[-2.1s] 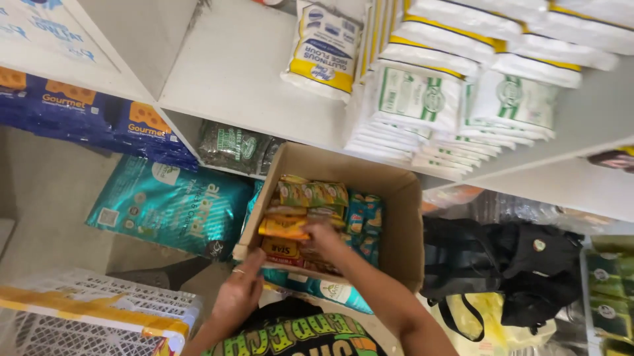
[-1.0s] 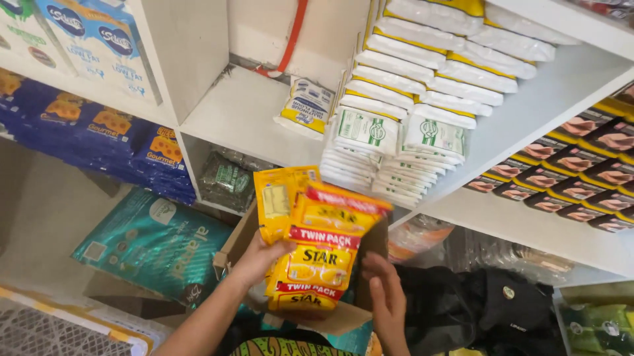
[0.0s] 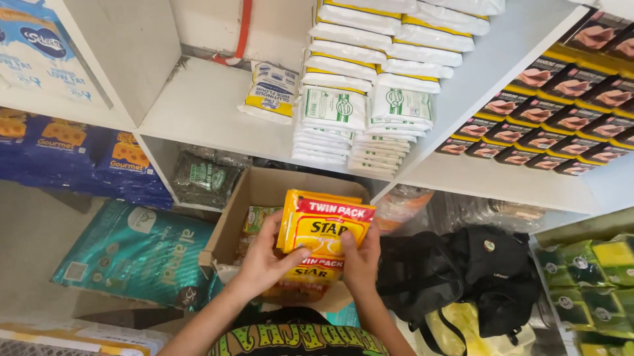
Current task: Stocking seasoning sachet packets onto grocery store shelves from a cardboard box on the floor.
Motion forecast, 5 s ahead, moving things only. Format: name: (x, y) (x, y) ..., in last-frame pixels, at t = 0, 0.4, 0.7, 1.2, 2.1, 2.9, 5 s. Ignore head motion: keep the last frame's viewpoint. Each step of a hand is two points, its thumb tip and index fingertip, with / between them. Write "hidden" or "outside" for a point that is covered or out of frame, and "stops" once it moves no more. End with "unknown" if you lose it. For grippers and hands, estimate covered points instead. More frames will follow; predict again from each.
yellow Star Twin Pack sachet strip: (319, 245) (315, 257) (354, 224) (362, 225) (317, 253) (300, 225) (252, 144)
left hand: (307, 248)/(296, 214) (298, 232)/(290, 211) (272, 232)/(280, 200) (295, 278)/(287, 230) (273, 259)/(285, 249) (231, 242)/(259, 232) outside
right hand: (343, 233)/(348, 216) (341, 268)/(352, 225) (397, 205)/(389, 193) (413, 209)/(400, 190) (344, 230)/(352, 216) (359, 188)/(361, 183) unknown

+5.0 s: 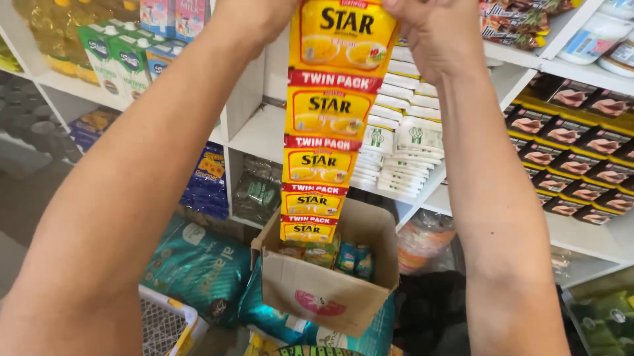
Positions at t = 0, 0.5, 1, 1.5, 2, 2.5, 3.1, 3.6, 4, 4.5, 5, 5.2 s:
yellow Star Twin Pack sachet strip: (329, 124) (310, 124) (337, 131) (326, 154) (324, 158) (306, 178) (325, 147) (324, 136) (337, 149) (346, 152) (320, 150) (331, 178)

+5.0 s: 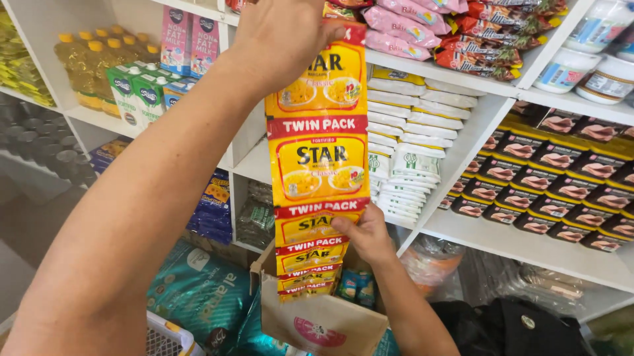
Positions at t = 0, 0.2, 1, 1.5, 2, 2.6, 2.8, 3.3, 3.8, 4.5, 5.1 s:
yellow Star Twin Pack sachet strip: (319, 173) (328, 201) (342, 178) (311, 203) (312, 180) (324, 177) (328, 179) (355, 214) (324, 247) (367, 251) (355, 234)
right hand: (336, 220)/(335, 200) (354, 211)/(360, 184) (386, 136)/(394, 120) (370, 143)/(360, 132) (358, 139)/(361, 120) (363, 143)/(369, 126) (367, 156)/(399, 130) (356, 211)/(376, 196) (341, 296)/(353, 277) (395, 236)/(380, 225) (381, 217)/(379, 208)

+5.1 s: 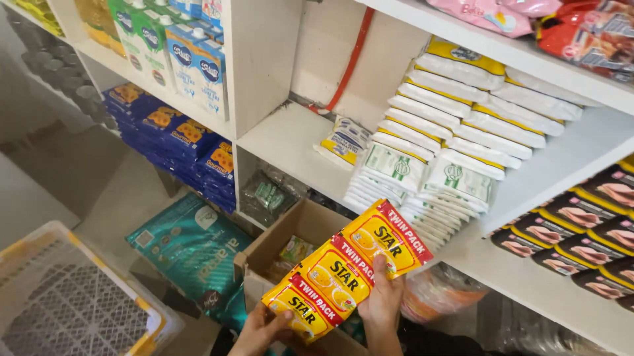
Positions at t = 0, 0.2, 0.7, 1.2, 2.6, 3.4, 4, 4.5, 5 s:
yellow Star Twin Pack sachet strip: (342, 274) (326, 237) (294, 145) (290, 136) (283, 128) stops
yellow Star Twin Pack sachet strip: hidden hidden hidden hidden (279, 261) (279, 261) (287, 260) (322, 182) (347, 218)
left hand: (287, 315)/(286, 296) (282, 281)/(283, 268) (261, 197)/(255, 183) (264, 177)/(260, 157) (268, 232)/(276, 210) (251, 290)/(263, 275) (258, 287)/(269, 273) (310, 231)/(311, 215) (332, 241)/(333, 234)
right hand: (381, 256)/(383, 240) (367, 222)/(366, 212) (327, 142)/(332, 133) (315, 127)/(317, 124) (320, 250)/(314, 232) (278, 318)/(283, 312) (303, 290)/(303, 284) (373, 236)/(373, 234) (420, 230)/(416, 229)

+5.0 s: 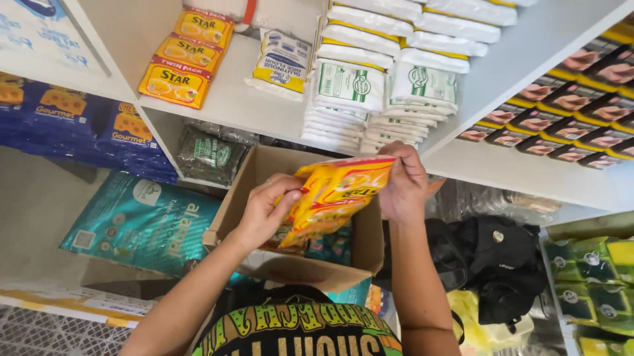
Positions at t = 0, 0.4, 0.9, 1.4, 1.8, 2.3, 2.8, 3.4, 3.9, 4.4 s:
yellow Star Twin Pack sachet strip: (335, 196) (375, 252) outside outside outside outside outside outside outside outside
left hand: (299, 200)/(298, 191) (280, 221)/(280, 209) (48, 145)/(46, 127) unknown
right hand: (394, 161)/(389, 160) (436, 200)/(435, 195) (362, 275)/(366, 271) (308, 291)/(312, 233) (243, 269)/(240, 235) (335, 268)/(356, 255) (334, 165)/(374, 125) (203, 302)/(173, 233) outside/(223, 320) (212, 337)/(203, 302)

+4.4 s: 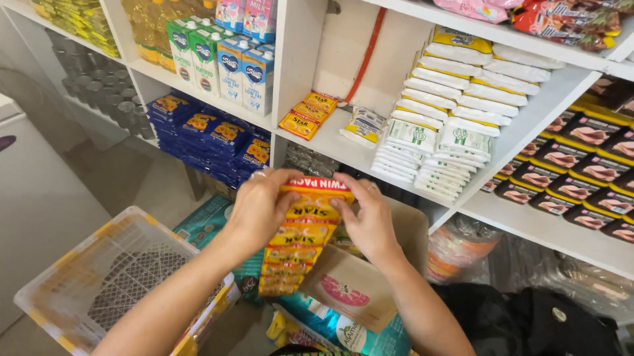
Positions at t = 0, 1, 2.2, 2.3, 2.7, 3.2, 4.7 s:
yellow Star Twin Pack sachet strip: (300, 235) (333, 163) (330, 233) (348, 199) (347, 189) (345, 174) (340, 188)
left hand: (295, 198)/(298, 174) (326, 88)/(322, 80) (330, 166)/(309, 140) (345, 142)/(325, 115) (343, 123)/(328, 95) (329, 136)/(314, 104) (320, 154)/(305, 121)
right hand: (331, 202)/(335, 176) (382, 73)/(390, 70) (387, 171)/(389, 168) (381, 180)/(378, 176) (445, 164)/(424, 176) (397, 167)/(390, 165) (367, 160)/(369, 143)

